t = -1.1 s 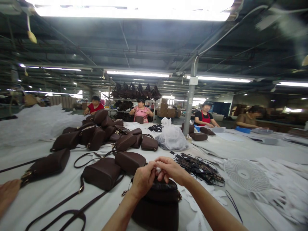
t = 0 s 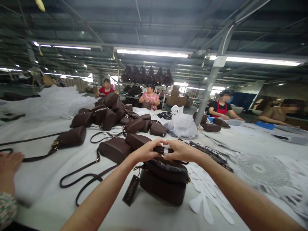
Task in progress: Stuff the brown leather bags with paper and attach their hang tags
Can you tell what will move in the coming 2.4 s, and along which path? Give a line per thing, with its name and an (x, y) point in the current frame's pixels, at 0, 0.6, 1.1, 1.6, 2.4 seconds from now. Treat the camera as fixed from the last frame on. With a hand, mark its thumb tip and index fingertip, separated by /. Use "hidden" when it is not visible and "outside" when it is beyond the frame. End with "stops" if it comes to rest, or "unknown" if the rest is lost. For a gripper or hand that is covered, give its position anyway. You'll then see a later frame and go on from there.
brown leather bag: (164, 181) (166, 179) (168, 178) (170, 178) (171, 174)
white paper strip: (166, 150) (166, 143) (169, 144) (169, 146) (169, 149)
left hand: (161, 156)/(168, 146) (161, 154)/(165, 148) (164, 154)/(169, 149) (162, 158)/(163, 160) (169, 175)/(169, 175)
right hand: (166, 158)/(164, 150) (167, 141)/(168, 137) (171, 130)/(173, 132) (172, 153)/(170, 150) (171, 158)/(173, 157)

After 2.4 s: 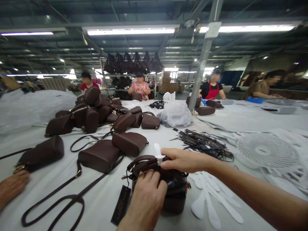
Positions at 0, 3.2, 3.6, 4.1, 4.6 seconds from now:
brown leather bag: (164, 188) (164, 191) (164, 188) (168, 194) (167, 199)
left hand: (161, 187)/(162, 188) (156, 203)/(150, 193) (179, 188)/(169, 183) (179, 181)/(172, 188) (166, 170)/(170, 166)

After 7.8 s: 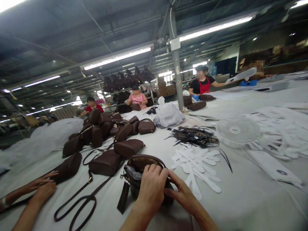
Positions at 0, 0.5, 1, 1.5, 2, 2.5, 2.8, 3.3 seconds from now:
brown leather bag: (148, 181) (149, 183) (149, 186) (149, 188) (162, 187) (158, 179) (155, 181) (162, 180)

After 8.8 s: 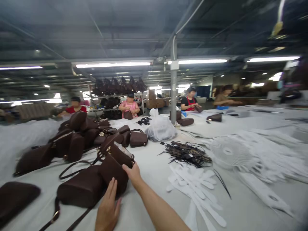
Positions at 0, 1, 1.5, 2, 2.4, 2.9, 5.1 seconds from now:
brown leather bag: (116, 169) (149, 188) stops
black hang tag: hidden hidden (192, 156) (200, 161) (202, 171) (205, 177) hidden
right hand: (124, 166)/(128, 160) (189, 149)/(185, 149) (189, 146)/(188, 149) (199, 153)/(200, 156) (203, 154)/(203, 157) (208, 173)/(206, 173) outside

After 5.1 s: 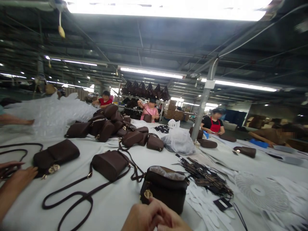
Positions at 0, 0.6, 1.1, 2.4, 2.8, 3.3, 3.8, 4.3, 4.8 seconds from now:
black hang tag: hidden (161, 193) (158, 182) (145, 198) (141, 191) stops
left hand: (159, 215)/(159, 222) (143, 186)/(146, 183) (148, 175)/(149, 168) (141, 171)/(142, 174) (142, 167)/(142, 169) (145, 166)/(143, 168) stops
right hand: outside/(144, 209) (153, 175)/(155, 181) (151, 163)/(152, 166) (149, 167)/(145, 168) (146, 167)/(145, 169) stops

